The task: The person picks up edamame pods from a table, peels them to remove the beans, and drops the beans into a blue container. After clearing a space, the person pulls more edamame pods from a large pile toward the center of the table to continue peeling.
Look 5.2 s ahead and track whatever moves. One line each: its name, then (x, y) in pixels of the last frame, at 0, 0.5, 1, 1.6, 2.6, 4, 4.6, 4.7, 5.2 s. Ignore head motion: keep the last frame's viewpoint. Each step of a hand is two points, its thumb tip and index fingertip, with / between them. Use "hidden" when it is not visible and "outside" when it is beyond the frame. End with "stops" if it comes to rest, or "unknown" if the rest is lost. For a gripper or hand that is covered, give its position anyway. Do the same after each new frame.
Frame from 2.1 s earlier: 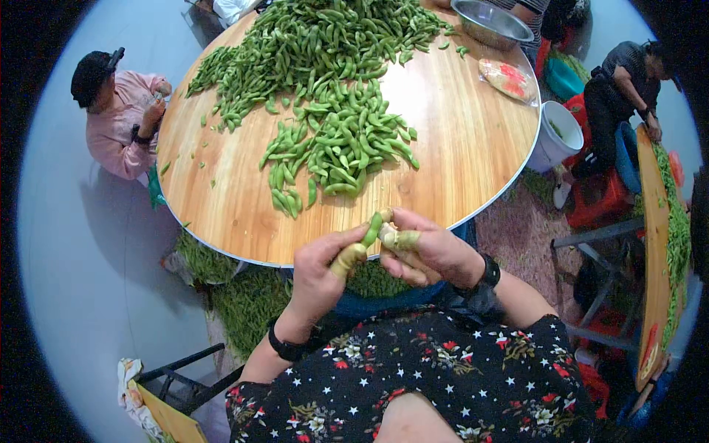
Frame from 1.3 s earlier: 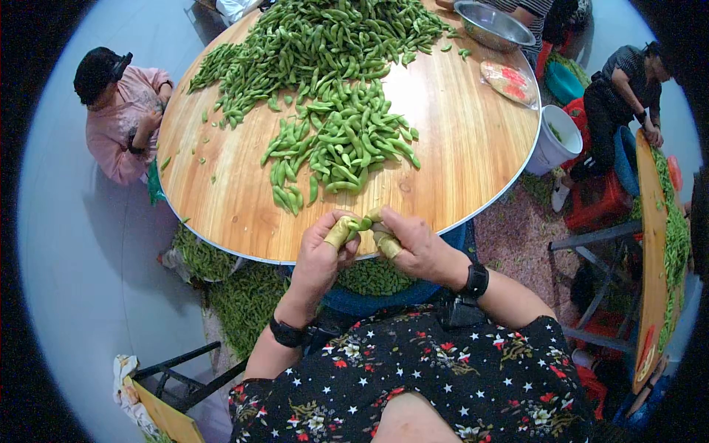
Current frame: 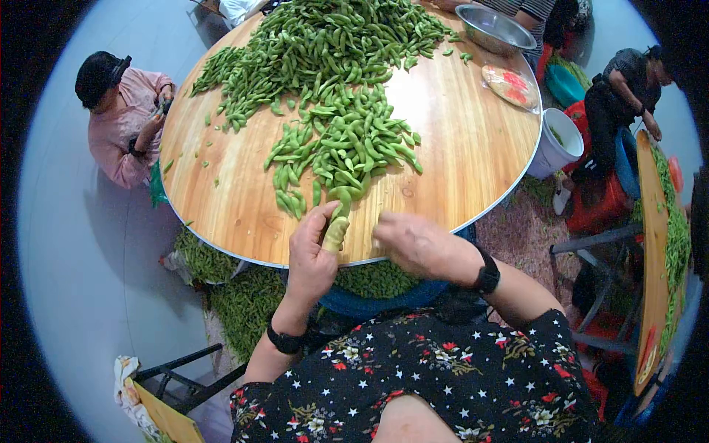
small paring knife: hidden (388, 229) (401, 226) (393, 267) (362, 243) (386, 235) (409, 261) (407, 262) (401, 225)
green edamame pod: (339, 209) (360, 228) (373, 247) hidden hidden hidden hidden hidden hidden
green edamame pod: hidden hidden hidden hidden hidden (366, 216) (377, 224) stops
left hand: (338, 225)/(339, 208) (357, 242)/(356, 232) (369, 264)/(369, 248) (330, 314)/(327, 302) (271, 160)/(274, 146) (357, 230)/(360, 203) (365, 238)/(366, 219) (368, 242)/(369, 220) (361, 241)/(366, 228)
right hand: (395, 241)/(390, 230) (374, 234)/(372, 217) (381, 246)/(376, 242) (385, 282)/(387, 274) (356, 249)/(344, 239) (380, 229)/(373, 231) (388, 230)/(376, 231) (385, 228)/(375, 232) (384, 234)/(389, 219)

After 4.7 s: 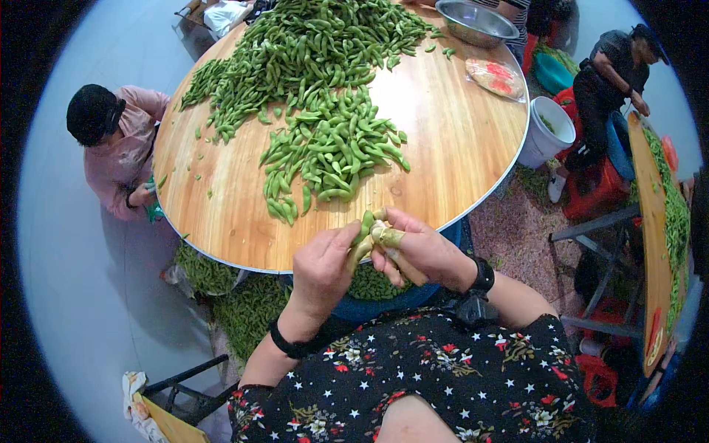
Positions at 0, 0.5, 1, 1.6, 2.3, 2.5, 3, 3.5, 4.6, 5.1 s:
small paring knife: (399, 260) (390, 223) (387, 219) (387, 252) (396, 223) (389, 226) (384, 242) (378, 254) (374, 231) (384, 261)
green edamame pod: hidden hidden hidden (346, 243) (340, 255) (344, 263) (355, 253) (335, 289) hidden hidden
green edamame pod: hidden hidden hidden hidden hidden hidden hidden hidden (348, 210) (358, 237)
left hand: (359, 243)/(357, 220) (352, 242)/(356, 229) (370, 256)/(365, 231) (346, 248)/(345, 237) (345, 263)/(346, 251) (355, 257)/(351, 238) (356, 260)/(352, 256) (333, 305)/(330, 292) (339, 227)/(343, 198) (350, 247)/(358, 216)
right hand: (374, 228)/(365, 232) (373, 233)/(378, 219) (375, 234)/(379, 225) (381, 271)/(378, 260) (373, 239)/(366, 238) (363, 239)/(359, 238) (361, 249)/(361, 240) (369, 274)/(367, 270) (363, 225)/(352, 222) (362, 237)/(350, 236)

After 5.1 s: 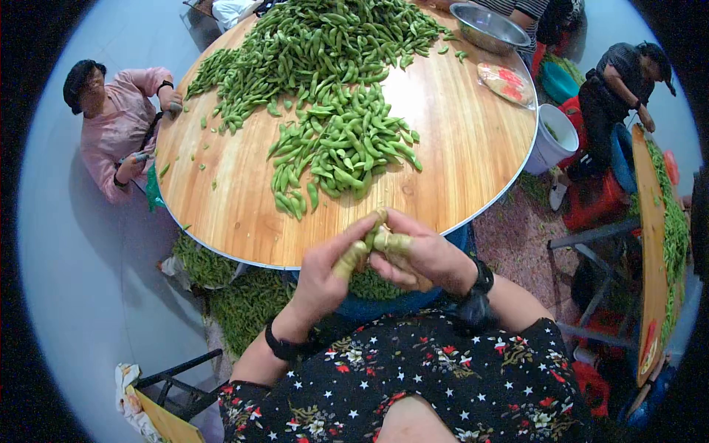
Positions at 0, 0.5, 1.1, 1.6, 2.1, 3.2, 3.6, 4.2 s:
small paring knife: (398, 260) (406, 264) (401, 219) (389, 228) (403, 221) (396, 191) (417, 179) (425, 198)
green edamame pod: (372, 235) (378, 221) (371, 220) (365, 222) (371, 238) (369, 210) (387, 197) (396, 206)
left hand: (364, 245)/(373, 213) (370, 243)/(369, 219) (363, 232)/(366, 217) (358, 238)/(358, 234) (370, 248)/(366, 245) (364, 224)/(358, 226) (385, 216)/(380, 218) (400, 226)/(387, 231)
right hand: (377, 235)/(364, 234) (383, 226)/(376, 231) (385, 216)/(385, 214) (373, 229)/(375, 220) (379, 232)/(392, 241) (375, 209)/(377, 206) (396, 202)/(394, 200) (406, 216)/(402, 213)

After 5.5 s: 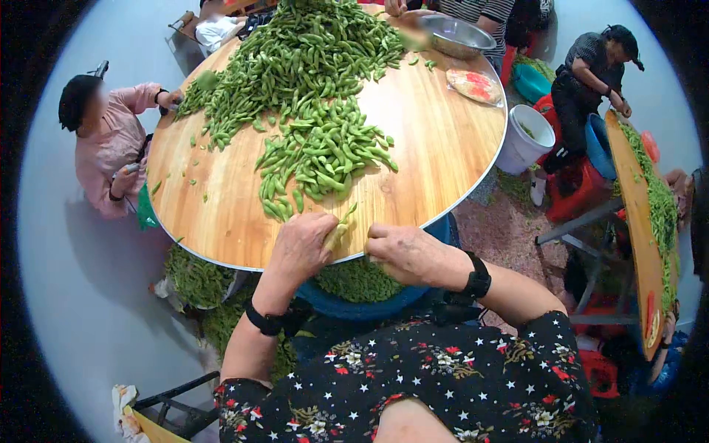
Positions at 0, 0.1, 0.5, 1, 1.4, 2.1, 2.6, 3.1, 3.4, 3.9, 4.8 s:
small paring knife: hidden hidden (381, 214) (367, 225) (358, 223) (351, 245) (344, 211) (356, 217) (343, 202) (352, 212) (373, 249)
green edamame pod: (349, 214) (350, 211) (349, 229) (343, 240) (326, 242) hidden hidden hidden hidden hidden hidden
green edamame pod: hidden hidden hidden hidden hidden hidden hidden hidden (327, 180) (333, 185) (341, 227)
left hand: (339, 230)/(328, 231) (343, 230)/(332, 229) (360, 237)/(356, 221) (340, 252)/(334, 252) (330, 244)/(322, 239) (305, 298)/(299, 288) (317, 121)/(324, 114) (320, 157)/(320, 154) (316, 197)/(320, 175) (321, 203)/(328, 175) (329, 246)/(338, 220)
right hand: (379, 261)/(378, 254) (375, 242)/(376, 232) (360, 226)/(362, 221) (344, 237)/(341, 231) (337, 238)/(341, 230) (334, 256)/(335, 253) (338, 218)/(331, 205) (340, 187)/(327, 186) (334, 193)/(328, 190) (341, 198)/(329, 190) (349, 228)/(336, 228)

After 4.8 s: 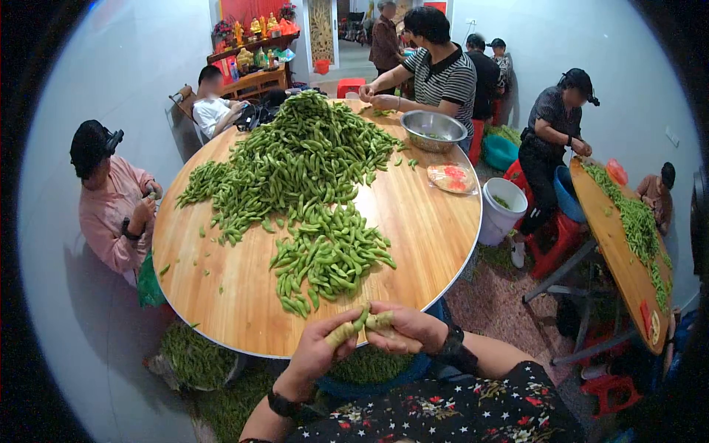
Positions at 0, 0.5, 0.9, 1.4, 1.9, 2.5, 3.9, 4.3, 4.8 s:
small paring knife: (389, 333) (378, 326) (373, 291) (373, 301) (378, 299) (385, 297) (387, 320) (375, 301) (381, 287)
green edamame pod: (361, 319) (359, 302) (357, 296) (365, 312) hidden hidden hidden hidden hidden
left hand: (353, 334)/(357, 313) (354, 314)/(353, 302) (346, 311)/(350, 293) (359, 326)/(361, 306) (299, 268)/(298, 258) (309, 218)/(311, 208) (358, 309)/(357, 298) (353, 314)/(354, 304) (358, 316)/(360, 307)
right hand: (368, 319)/(356, 320) (363, 304)/(356, 308) (361, 304)/(367, 286) (370, 309)/(370, 299) (378, 346)/(378, 341) (382, 302)/(371, 296) (372, 298)/(362, 304) (362, 303)/(367, 292) (368, 290)/(368, 295)

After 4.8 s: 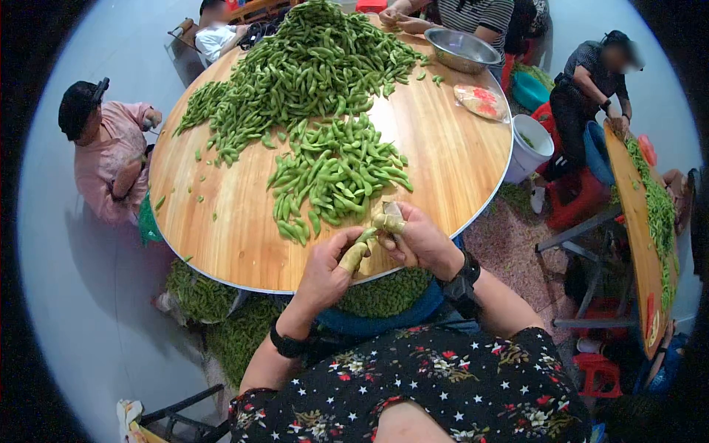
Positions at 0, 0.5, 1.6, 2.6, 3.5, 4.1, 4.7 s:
small paring knife: (393, 215) (392, 215) (399, 215) (382, 235) (399, 229) (399, 225) (398, 232)
green edamame pod: hidden hidden hidden (355, 233) (368, 246) (375, 239) (371, 241)
left hand: (363, 248)/(367, 237) (365, 245)/(369, 240) (362, 249)/(361, 235) (358, 235)/(358, 224) (362, 259)/(362, 248) (368, 259)/(370, 253) (366, 253)/(364, 248)
right hand: (378, 217)/(378, 223) (375, 224)/(378, 225) (385, 229)/(382, 223) (362, 242)/(365, 244) (381, 232)/(375, 237) (377, 240)/(375, 230) (380, 241)/(372, 230)

